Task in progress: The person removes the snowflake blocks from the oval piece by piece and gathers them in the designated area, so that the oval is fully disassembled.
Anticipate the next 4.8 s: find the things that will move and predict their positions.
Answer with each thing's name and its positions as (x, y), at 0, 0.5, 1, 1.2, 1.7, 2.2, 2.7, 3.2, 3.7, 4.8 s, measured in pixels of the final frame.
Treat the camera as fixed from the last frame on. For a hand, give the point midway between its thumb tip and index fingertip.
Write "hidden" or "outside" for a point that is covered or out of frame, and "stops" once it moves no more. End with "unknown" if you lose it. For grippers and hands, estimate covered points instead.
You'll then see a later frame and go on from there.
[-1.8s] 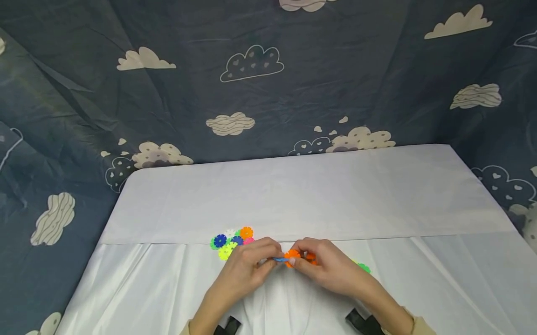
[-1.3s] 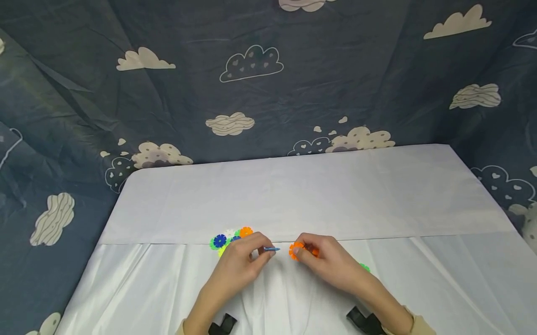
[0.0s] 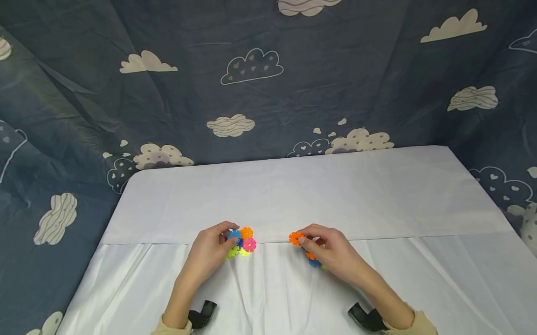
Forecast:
orange snowflake block: (296, 238) (295, 242) (291, 247) (290, 252) (287, 255) (285, 254) (284, 254) stops
left hand: (246, 234) (258, 235) (288, 250) (291, 256) (291, 261) (294, 260) (293, 257) (292, 254) (291, 254) (288, 253)
right hand: (303, 240) (301, 242) (298, 248) (297, 252) (296, 257) stops

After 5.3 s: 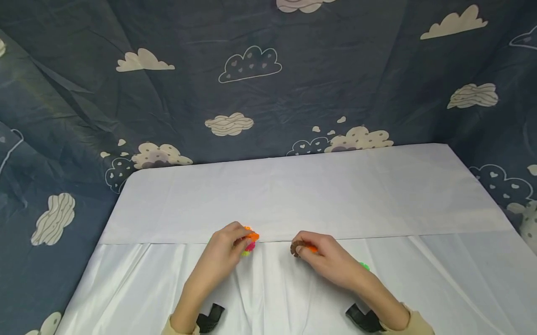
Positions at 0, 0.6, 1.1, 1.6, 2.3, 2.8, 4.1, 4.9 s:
orange snowflake block: (253, 236) (234, 242) stops
brown snowflake block: (297, 248) (294, 248) (291, 251) (289, 249) (283, 250) (281, 248) (253, 237) (236, 245)
orange snowflake block: (311, 248) (308, 250) (305, 252) (304, 253) (293, 251) (294, 250) (294, 243) (294, 245)
left hand: (261, 239) (241, 237) (283, 250) (295, 255) (290, 251) (292, 255) (260, 238) (240, 235)
right hand: (303, 250) (299, 249) (295, 253) (290, 249) (296, 254) (298, 259) (300, 250) (298, 250)

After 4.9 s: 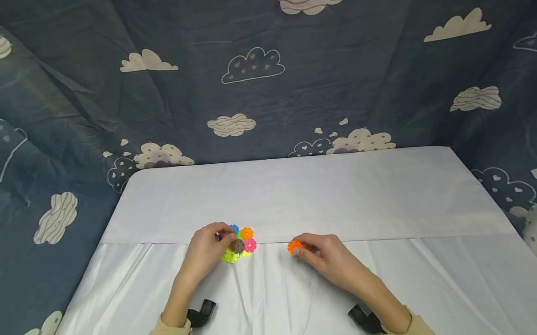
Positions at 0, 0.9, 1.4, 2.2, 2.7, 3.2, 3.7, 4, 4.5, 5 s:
brown snowflake block: (237, 246) (245, 259) stops
orange snowflake block: (295, 247) (259, 242) stops
light blue snowflake block: hidden (317, 260) (317, 260) (319, 259) (305, 253) (293, 252) (288, 262) (285, 262) (282, 262) (259, 241)
neon yellow snowflake block: hidden hidden hidden (330, 262) (315, 259) (306, 251) (298, 262) (296, 261) (294, 261) (299, 251)
orange snowflake block: hidden hidden (340, 277) (341, 278) (329, 266) (318, 254) (313, 258) (310, 261) (307, 261) (305, 260)
neon yellow snowflake block: (353, 278) (353, 278) (353, 278) (348, 288) (330, 279) hidden hidden hidden hidden hidden
green snowflake block: (365, 270) (365, 270) (365, 270) (362, 292) (345, 284) hidden hidden hidden hidden hidden
left hand: (242, 235) (240, 231) (242, 231) (245, 231) (253, 235) (275, 245) (294, 258) (292, 259) (287, 259) (269, 245)
right hand: (299, 252) (270, 237) (271, 235) (330, 264) (321, 259) (308, 258) (304, 269) (303, 267) (302, 269) (307, 257)

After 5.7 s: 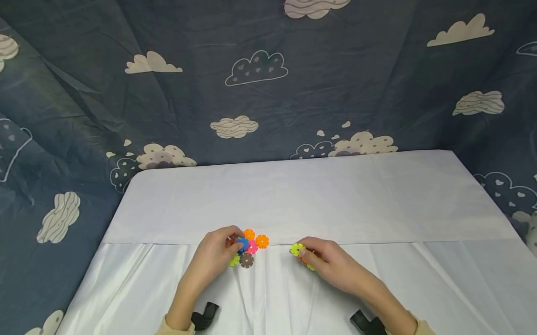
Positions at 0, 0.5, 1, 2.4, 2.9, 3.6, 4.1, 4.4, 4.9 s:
neon yellow snowflake block: (297, 249) (294, 255) (290, 259) (284, 260) (269, 250) (238, 241) (247, 234) stops
orange snowflake block: (304, 261) (302, 265) (302, 267) (295, 260) (300, 256) (302, 252) (297, 253) (293, 256) (288, 257)
neon yellow snowflake block: (311, 267) (312, 273) hidden hidden hidden hidden hidden hidden (301, 255)
green snowflake block: hidden (323, 281) hidden (315, 262) (318, 259) (316, 261) stops
left hand: (252, 241) (249, 240) (273, 249) (287, 260) (278, 254) (248, 239) (286, 252) (294, 259) (292, 259)
right hand: (305, 255) (302, 259) (300, 259) (301, 266) (303, 258) (308, 253) (302, 253) (297, 259) (295, 258)

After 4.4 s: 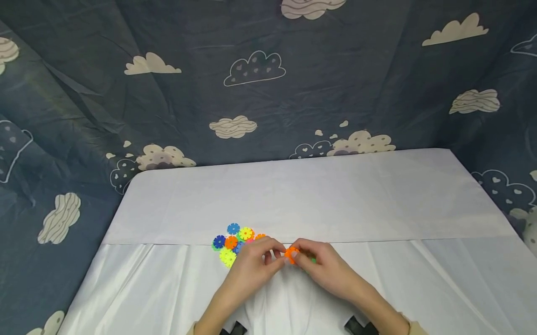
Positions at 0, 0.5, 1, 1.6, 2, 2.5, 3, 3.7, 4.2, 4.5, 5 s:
orange snowflake block: (292, 254) (287, 255) (285, 254) (277, 253) (248, 239) (238, 234) stops
neon yellow snowflake block: hidden (300, 253) (296, 257) (297, 254) (299, 249) (300, 249) (293, 253) (280, 254) (280, 256) (280, 257) (275, 251)
green snowflake block: (313, 260) (311, 258) (311, 256) (312, 253) (314, 249) (314, 249) (305, 256) (292, 255) (292, 258) (293, 260) (294, 254)
left hand: (293, 257) (291, 257) (292, 256) (285, 256) (258, 244) (247, 230) (289, 252) (283, 252) (286, 258) (286, 258) (282, 252)

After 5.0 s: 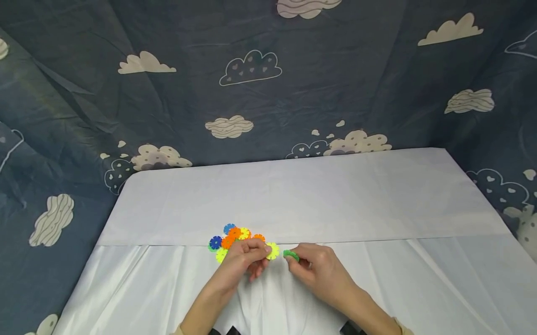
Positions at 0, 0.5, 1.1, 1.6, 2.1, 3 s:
neon yellow snowflake block: (272, 251) (239, 237) (241, 245) stops
green snowflake block: (291, 255) (292, 244) (290, 251) (292, 247) (274, 245) (267, 245)
left hand: (279, 253) (243, 245) (242, 241) (240, 237) (236, 230) (235, 228)
right hand: (300, 264) (298, 252) (294, 252) (297, 251) (285, 242) (281, 235)

